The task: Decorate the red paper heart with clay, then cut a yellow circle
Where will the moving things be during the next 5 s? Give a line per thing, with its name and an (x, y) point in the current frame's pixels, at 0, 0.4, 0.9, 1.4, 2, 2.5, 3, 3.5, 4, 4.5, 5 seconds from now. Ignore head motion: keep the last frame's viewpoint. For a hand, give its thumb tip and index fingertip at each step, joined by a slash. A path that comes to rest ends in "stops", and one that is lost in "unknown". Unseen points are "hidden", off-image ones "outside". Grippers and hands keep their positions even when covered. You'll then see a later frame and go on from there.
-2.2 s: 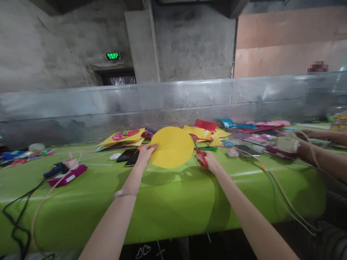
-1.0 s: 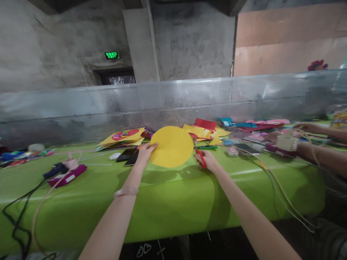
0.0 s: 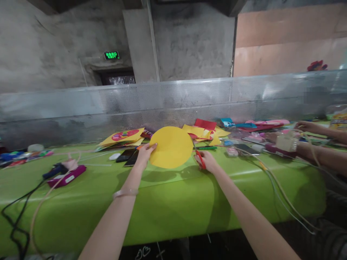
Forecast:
yellow paper circle: (171, 147) (170, 147) (170, 148) (169, 147) (173, 142) (177, 147) (178, 153) (176, 150) (175, 148) stops
red-handled scissors: (198, 155) (198, 155) (199, 156) (200, 153) (200, 149) (208, 147) (202, 150) (201, 151) (201, 151) stops
left hand: (158, 144)/(157, 143) (157, 143)/(156, 142) (157, 143)/(156, 142) (156, 143)/(156, 142) (164, 151)/(164, 146) (167, 158)/(169, 150) (167, 155)/(169, 151) (166, 152)/(167, 150) (165, 151)/(166, 147) (163, 149)/(164, 145) (164, 149)/(164, 145)
right hand: (195, 156)/(198, 160) (195, 157)/(199, 160) (195, 157)/(198, 161) (195, 154)/(199, 159) (193, 153)/(194, 151) (198, 145)/(199, 148) (195, 152)/(195, 149) (197, 151)/(199, 153) (197, 154)/(199, 157) (196, 156)/(199, 159) (196, 157)/(199, 160)

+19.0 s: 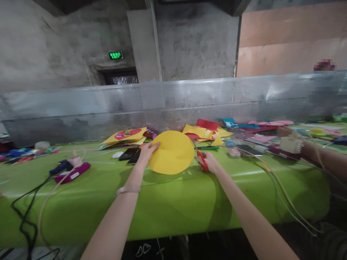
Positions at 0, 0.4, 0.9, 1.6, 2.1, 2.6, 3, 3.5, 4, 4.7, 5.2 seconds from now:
yellow paper circle: (172, 152) (172, 153) (172, 152) (175, 169) (176, 140) (169, 141) stops
red-handled scissors: (200, 155) (200, 156) (200, 156) (189, 140) (199, 134) (193, 144) stops
left hand: (160, 143)/(159, 142) (161, 143)/(160, 143) (161, 143)/(160, 143) (168, 151)/(169, 150) (163, 144)/(163, 144) (154, 141)/(153, 143) stops
right hand: (196, 158)/(201, 161) (195, 158)/(200, 162) (197, 159)/(200, 162) (183, 144)/(184, 145) (191, 134)/(193, 136) (188, 145)/(191, 149) (189, 148)/(193, 151) stops

